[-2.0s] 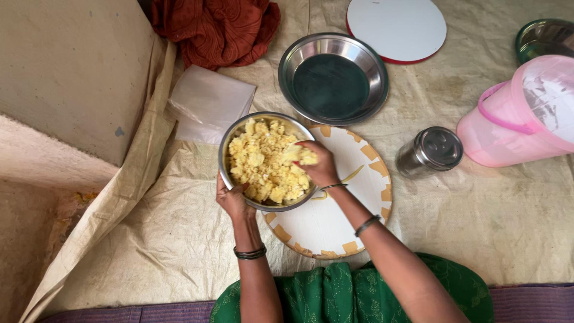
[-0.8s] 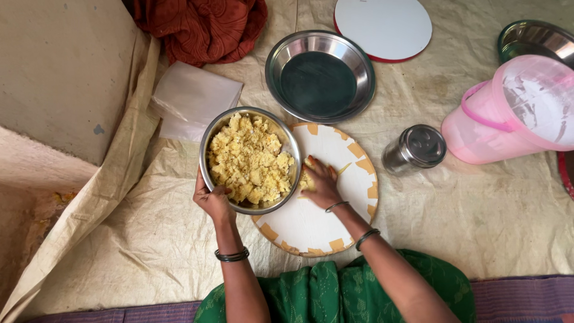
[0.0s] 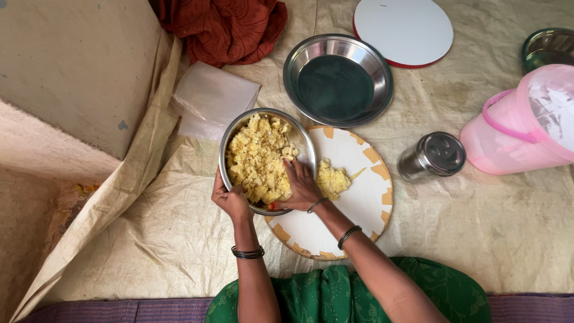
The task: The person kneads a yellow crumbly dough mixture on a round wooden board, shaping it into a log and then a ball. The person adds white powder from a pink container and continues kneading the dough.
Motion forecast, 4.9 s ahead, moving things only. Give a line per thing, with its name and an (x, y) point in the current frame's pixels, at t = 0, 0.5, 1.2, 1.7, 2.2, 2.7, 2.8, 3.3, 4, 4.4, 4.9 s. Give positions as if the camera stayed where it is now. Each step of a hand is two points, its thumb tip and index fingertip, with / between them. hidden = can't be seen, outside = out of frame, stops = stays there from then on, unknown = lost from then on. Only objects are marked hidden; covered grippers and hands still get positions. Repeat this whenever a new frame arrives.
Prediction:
steel bowl of yellow crumbly mixture: (267, 161) (270, 160) (264, 161) (248, 159) (231, 158) (229, 153) stops
lump of yellow dough: (332, 181) (332, 181) (332, 181) (325, 175) (333, 176) (333, 174) (333, 177) (332, 176) (330, 170) (334, 169) (333, 174)
left hand: (240, 188)/(221, 160) (241, 189)/(222, 160) (237, 191)/(219, 165) (214, 189)/(207, 179) (204, 194)/(200, 186) (297, 193)/(263, 199) (307, 200)/(274, 205) (298, 173)/(271, 171) (295, 153)/(275, 145) (310, 167)/(297, 155) (314, 184)/(304, 175)
right hand: (272, 210)/(287, 160) (277, 199)/(278, 162) (285, 178)/(292, 159) (320, 180)/(324, 167) (320, 185)/(321, 168) (317, 185)/(321, 167) (317, 185)/(320, 167) (317, 186)/(319, 168) (315, 185)/(320, 168) (318, 184)/(325, 162) (319, 183)/(325, 162)

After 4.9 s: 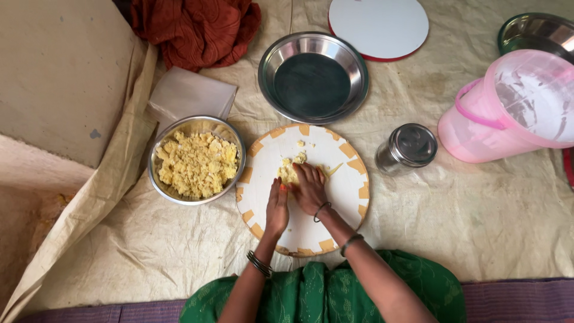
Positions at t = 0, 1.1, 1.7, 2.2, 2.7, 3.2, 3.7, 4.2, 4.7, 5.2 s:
lump of yellow dough: (299, 176) (298, 181) (303, 180) (301, 181) (299, 189) (299, 190) (310, 187) (300, 173) (318, 181) (300, 185)
left hand: (283, 187)/(277, 178) (275, 172)/(278, 162) (273, 172)/(275, 165) (272, 175)/(277, 166) (278, 175)/(277, 163) (268, 170)/(268, 162) (264, 172)/(269, 163) (264, 169)/(271, 161) (267, 170)/(271, 163) (271, 171)/(275, 163)
right hand: (291, 185)/(296, 164) (287, 192)/(286, 176) (287, 189)/(290, 172) (291, 185)/(288, 169) (294, 180)/(291, 171) (284, 174)/(285, 154) (277, 207)/(284, 179) (287, 168)/(291, 162) (327, 156)/(331, 158) (288, 188)/(295, 166)

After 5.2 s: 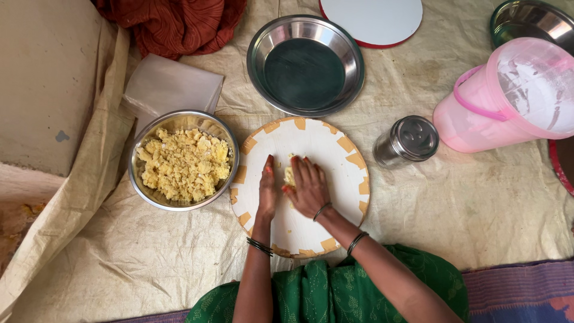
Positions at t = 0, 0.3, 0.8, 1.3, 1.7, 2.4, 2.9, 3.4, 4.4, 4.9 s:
lump of yellow dough: (299, 179) (300, 176) (301, 180) (311, 191) (303, 188) (304, 170) (298, 170) (295, 176) (295, 164) (302, 166)
left hand: (268, 166)/(269, 156) (272, 165)/(271, 157) (295, 208)/(262, 204) (279, 184)/(266, 170) (248, 173)/(238, 165) (254, 173)/(254, 164) (261, 170)/(264, 155) (265, 172)/(259, 157) (255, 169)/(259, 157) (272, 170)/(268, 155)
right hand: (287, 183)/(293, 159) (279, 193)/(279, 171) (281, 169)/(282, 161) (305, 184)/(302, 170) (280, 193)/(280, 182) (290, 196)/(295, 163) (293, 200)/(285, 189) (274, 189)/(270, 168) (286, 167)/(287, 150) (281, 204)/(279, 177)

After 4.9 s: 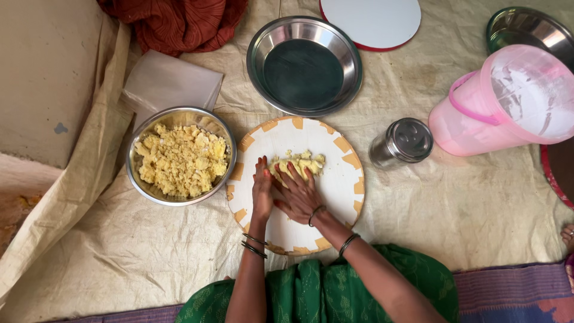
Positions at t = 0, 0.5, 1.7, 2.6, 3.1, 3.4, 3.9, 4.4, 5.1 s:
lump of yellow dough: (296, 168) (287, 177) (279, 170) (289, 182) (279, 187) (279, 178) (271, 151) (283, 185) (308, 182)
left hand: (266, 170)/(262, 157) (273, 173)/(260, 159) (255, 167)/(258, 157) (262, 167)/(267, 157) (251, 170)/(241, 161) (244, 167)/(240, 157) (240, 168)/(242, 160) (242, 169)/(242, 160) (247, 167)/(243, 161)
right hand: (275, 205)/(273, 178) (293, 150)/(294, 138) (270, 178)/(274, 162) (290, 191)/(290, 184) (263, 193)/(261, 173) (263, 182)/(266, 167) (256, 158)/(258, 145) (268, 192)/(270, 177) (294, 186)/(300, 171)

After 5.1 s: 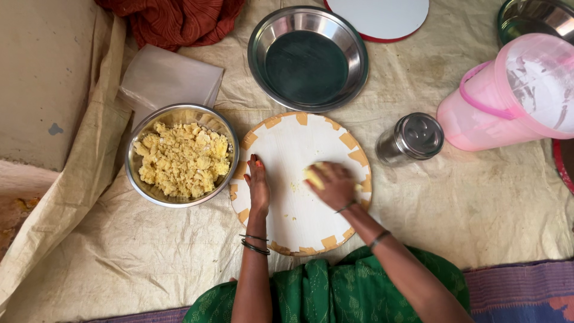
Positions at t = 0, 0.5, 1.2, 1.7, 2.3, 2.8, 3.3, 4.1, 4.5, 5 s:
lump of yellow dough: (321, 178) (307, 159) (294, 198) (288, 155) (317, 177) (309, 177) (306, 171) (312, 148) (309, 164) (302, 167)
left hand: (258, 163)/(253, 156) (259, 162)/(254, 155) (252, 163)/(256, 154) (253, 164)/(255, 154) (259, 164)/(257, 155) (263, 165)/(258, 155) (267, 165)/(258, 154) stops
right hand: (307, 182)/(312, 167) (288, 165)/(296, 149) (276, 215)/(277, 198) (276, 160)/(279, 146) (322, 155)/(322, 146) (286, 200)/(291, 169) (285, 182)/(295, 159) (300, 142)/(302, 144) (298, 184)/(303, 152) (296, 163)/(292, 149)

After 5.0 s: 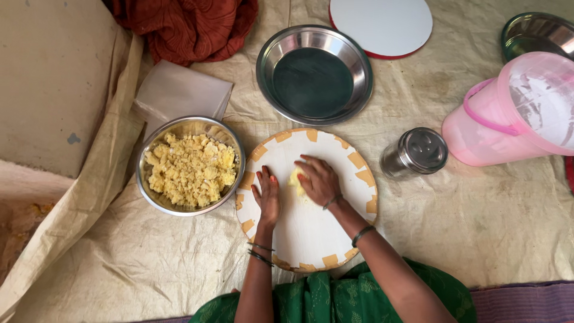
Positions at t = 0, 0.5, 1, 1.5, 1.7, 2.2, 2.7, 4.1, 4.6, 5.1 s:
lump of yellow dough: (305, 180) (302, 188) (306, 153) (317, 184) (307, 181) (292, 174) (314, 188) (306, 177) (301, 170) (314, 193)
right hand: (299, 177)/(295, 163) (284, 199)/(290, 180) (289, 150)/(304, 142) (326, 180)/(329, 175) (293, 180)/(325, 158) (280, 172)/(283, 157) (302, 191)/(308, 177) (283, 179)/(290, 156) (287, 159)/(289, 140) (300, 224)/(300, 202)

